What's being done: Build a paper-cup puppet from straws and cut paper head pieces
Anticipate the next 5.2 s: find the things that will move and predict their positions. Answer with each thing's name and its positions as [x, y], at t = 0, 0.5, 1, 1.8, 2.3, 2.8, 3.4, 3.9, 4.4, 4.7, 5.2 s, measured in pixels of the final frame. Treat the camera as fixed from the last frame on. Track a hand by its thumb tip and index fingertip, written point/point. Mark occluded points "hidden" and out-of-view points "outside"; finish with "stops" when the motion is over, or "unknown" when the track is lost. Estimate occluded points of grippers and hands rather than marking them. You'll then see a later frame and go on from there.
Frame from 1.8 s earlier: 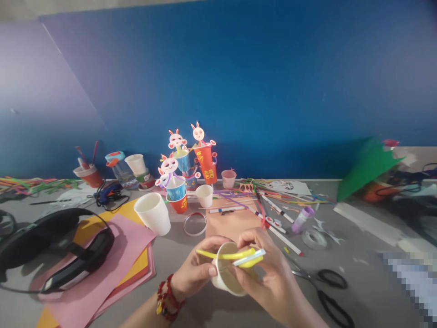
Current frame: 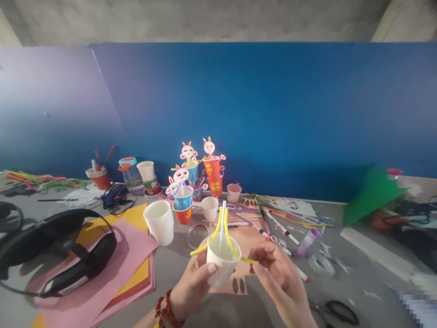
white paper cup: [222, 261] [232, 265] [239, 263] [230, 264] [233, 269] [225, 261] [217, 256] [232, 267] [240, 279] [233, 271] [226, 260]
yellow and white straw bundle: [223, 231] [232, 234] [237, 230] [244, 241] [249, 253] [233, 239] [231, 234] [251, 251] [253, 256] [243, 243] [228, 233]
left hand: [217, 266]/[230, 258] [220, 269]/[228, 245] [211, 252]/[209, 255] [225, 276]/[227, 246] [228, 280]/[233, 249] [221, 275]/[221, 245] [211, 263]/[212, 237] [226, 284]/[227, 248] [235, 300]/[242, 258] [227, 281]/[236, 255] [219, 265]/[226, 244]
right hand: [255, 265]/[252, 254] [244, 274]/[238, 246] [251, 261]/[244, 245] [272, 251]/[261, 234] [256, 248]/[253, 254] [252, 258]/[254, 270] [245, 267]/[247, 266] [253, 257]/[250, 249] [246, 254]/[242, 255] [263, 248]/[250, 238] [247, 275]/[239, 239]

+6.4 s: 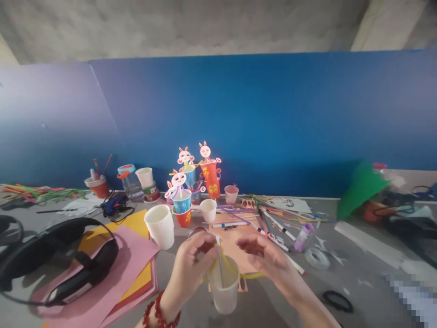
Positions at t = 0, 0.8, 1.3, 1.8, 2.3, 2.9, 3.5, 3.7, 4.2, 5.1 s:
white paper cup: [224, 286] [241, 290] [232, 288] [229, 292] [228, 292] [234, 249] [230, 251] [230, 253] [228, 252] [225, 253]
yellow and white straw bundle: [221, 260] [234, 258] [226, 250] [222, 250] [220, 249] [238, 219] [232, 221] [232, 221] [229, 222] [227, 224]
left hand: [219, 246]/[218, 250] [235, 241]/[231, 251] [227, 238]/[223, 241] [221, 236]/[217, 237] [219, 235]/[215, 235] [211, 229]/[222, 232] [227, 247]/[239, 247] [228, 249]/[239, 248] [227, 251]/[236, 249] [228, 256]/[234, 250]
right hand: [247, 256]/[238, 247] [235, 253]/[237, 259] [253, 247]/[244, 248] [242, 271]/[234, 260] [240, 271]/[235, 262] [252, 240]/[249, 234] [247, 241]/[243, 234] [247, 242]/[243, 234] [244, 243]/[240, 235] [252, 257]/[240, 236]

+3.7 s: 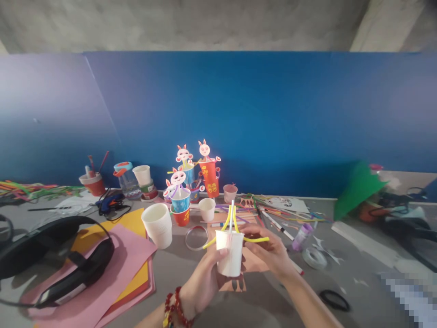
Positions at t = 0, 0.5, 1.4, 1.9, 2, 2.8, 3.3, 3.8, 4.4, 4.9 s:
white paper cup: [229, 253] [227, 252] [224, 253] [227, 258] [227, 258] [230, 259] [227, 246] [226, 245] [228, 246] [230, 246]
yellow and white straw bundle: [231, 221] [229, 222] [226, 224] [231, 227] [231, 227] [236, 229] [237, 225] [233, 228] [238, 231] [242, 235]
left hand: [227, 250]/[239, 248] [227, 251]/[235, 249] [227, 256]/[233, 250] [227, 259]/[236, 257] [228, 261]/[237, 255] [227, 264]/[236, 250] [205, 227]/[210, 227] [226, 246]/[233, 244] [227, 248]/[236, 244] [228, 249]/[238, 250]
right hand: [246, 243]/[243, 234] [244, 243]/[239, 235] [252, 258]/[239, 236] [246, 250]/[240, 241] [247, 249]/[241, 242] [249, 252]/[245, 249] [249, 248]/[245, 245] [241, 252]/[237, 248] [239, 251]/[240, 252] [239, 249]/[239, 247]

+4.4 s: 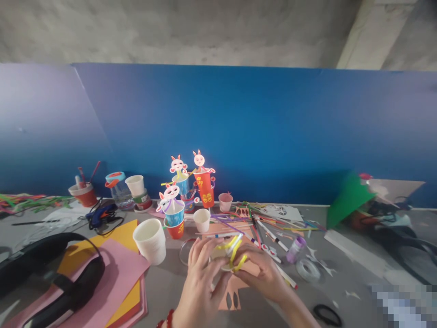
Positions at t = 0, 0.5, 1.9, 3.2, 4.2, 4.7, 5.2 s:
white paper cup: [223, 265] [225, 266] [224, 268] [221, 264] [233, 261] [235, 267] [232, 269]
yellow and white straw bundle: [233, 249] [237, 253] [231, 245] [230, 240] [236, 236] [233, 237] [227, 240]
left hand: [222, 267]/[232, 263] [224, 269]/[233, 271] [226, 273]/[234, 264] [224, 265]/[218, 250] [217, 261]/[220, 258] [215, 264]/[220, 265] [215, 262]/[219, 262]
right hand: [234, 271]/[236, 272] [234, 268]/[234, 267] [237, 269]/[237, 268] [233, 271]/[231, 261] [239, 261]/[241, 266] [235, 268]/[237, 257] [231, 273]/[235, 272]

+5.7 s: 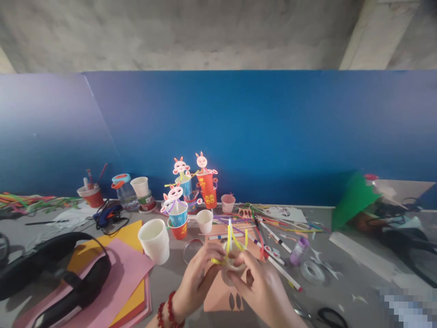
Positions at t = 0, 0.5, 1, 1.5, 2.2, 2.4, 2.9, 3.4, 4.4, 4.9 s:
white paper cup: [233, 269] [234, 271] [233, 274] [231, 278] [231, 281] [231, 276] [234, 279] [230, 268] [226, 267] [229, 263]
left hand: [218, 264]/[225, 264] [220, 265]/[224, 260] [223, 263]/[221, 270] [223, 263]/[224, 265] [222, 263]/[222, 266] [224, 270]/[225, 263] [225, 264]/[225, 266] [229, 270]/[231, 250] [213, 259]/[222, 244] [214, 261]/[217, 244]
right hand: [232, 272]/[234, 269] [231, 269]/[236, 273] [232, 274]/[226, 265] [230, 273]/[227, 267] [231, 271]/[228, 264] [232, 270]/[231, 262] [233, 273]/[228, 264] [233, 272]/[228, 253] [232, 268]/[233, 251] [230, 277]/[234, 250]

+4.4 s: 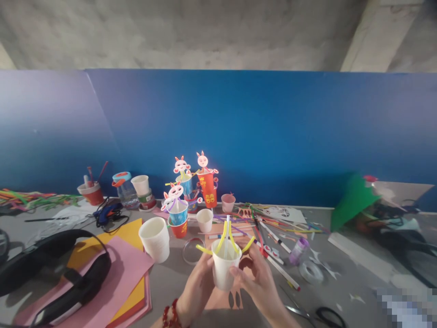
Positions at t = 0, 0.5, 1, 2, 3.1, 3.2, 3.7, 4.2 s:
white paper cup: [226, 265] [230, 262] [230, 261] [226, 270] [225, 268] [225, 269] [223, 263] [230, 276]
yellow and white straw bundle: [227, 236] [232, 239] [230, 239] [223, 238] [219, 236] [220, 237] [218, 233] [226, 245]
left hand: [213, 258]/[222, 243] [215, 259]/[218, 242] [208, 252]/[211, 248] [209, 251]/[215, 250] [209, 252]/[216, 257] [209, 252]/[217, 256] [210, 249]/[215, 250] [217, 259]/[222, 266]
right hand: [232, 266]/[233, 250] [230, 275]/[234, 249] [231, 273]/[234, 246] [233, 273]/[226, 247] [275, 232]/[268, 230] [289, 232]/[282, 229] [276, 252]/[273, 254] [259, 249]/[257, 254]

